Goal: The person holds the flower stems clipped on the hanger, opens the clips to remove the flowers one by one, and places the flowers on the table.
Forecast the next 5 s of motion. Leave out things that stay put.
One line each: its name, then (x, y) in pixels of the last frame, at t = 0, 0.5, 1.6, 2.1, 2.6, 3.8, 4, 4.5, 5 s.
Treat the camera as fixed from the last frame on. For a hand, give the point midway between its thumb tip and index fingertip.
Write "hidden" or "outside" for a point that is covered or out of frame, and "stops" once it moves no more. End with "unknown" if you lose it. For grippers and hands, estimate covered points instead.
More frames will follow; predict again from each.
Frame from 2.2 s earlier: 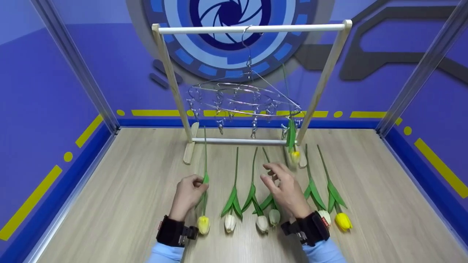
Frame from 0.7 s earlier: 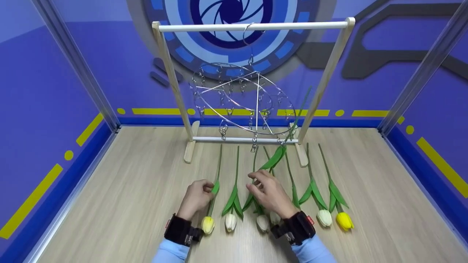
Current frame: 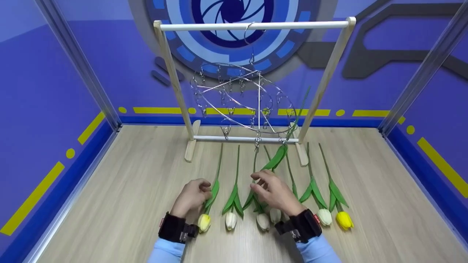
yellow tulip: (282, 150) (282, 150) (282, 150) (282, 150) (282, 150) (279, 155) (275, 158) (269, 164) (266, 165)
left hand: (214, 191) (211, 192) (244, 177) (262, 163) (268, 160) (271, 163) (271, 161) (269, 166) (265, 167)
right hand: (252, 184) (255, 183) (289, 160) (308, 132) (300, 123) (282, 145) (278, 148) (269, 151) (281, 154)

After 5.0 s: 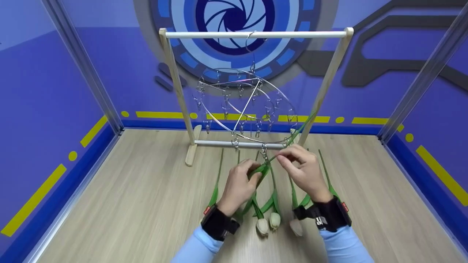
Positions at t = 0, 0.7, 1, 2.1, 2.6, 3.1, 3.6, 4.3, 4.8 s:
yellow tulip: (265, 167) (261, 168) (262, 169) (250, 169) (249, 170) (246, 168) (245, 166) stops
left hand: (264, 172) (261, 173) (261, 175) (254, 176) (253, 180) (245, 174) (249, 172) (250, 174) (251, 174)
right hand: (281, 159) (272, 152) (268, 155) (265, 158) (256, 158) stops

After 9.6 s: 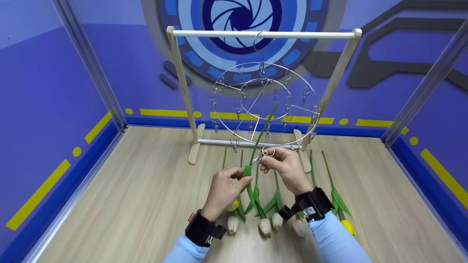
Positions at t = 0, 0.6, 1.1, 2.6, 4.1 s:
yellow tulip: (248, 169) (249, 170) (247, 171) (220, 170) (205, 176)
round metal clip hanger: (265, 103) (262, 103) (261, 103) (253, 105) (253, 105)
left hand: (253, 179) (253, 182) (252, 182) (224, 177) (206, 181)
right hand: (264, 160) (265, 160) (266, 158) (288, 152) (299, 170)

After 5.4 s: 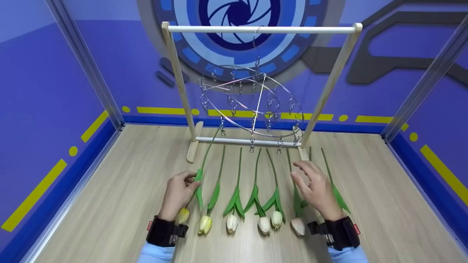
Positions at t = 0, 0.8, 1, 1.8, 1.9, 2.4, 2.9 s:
left hand: (203, 181) (200, 185) (200, 186) (199, 188) (198, 189) (195, 189) (193, 189)
right hand: (296, 171) (271, 180) (267, 183) (263, 186) stops

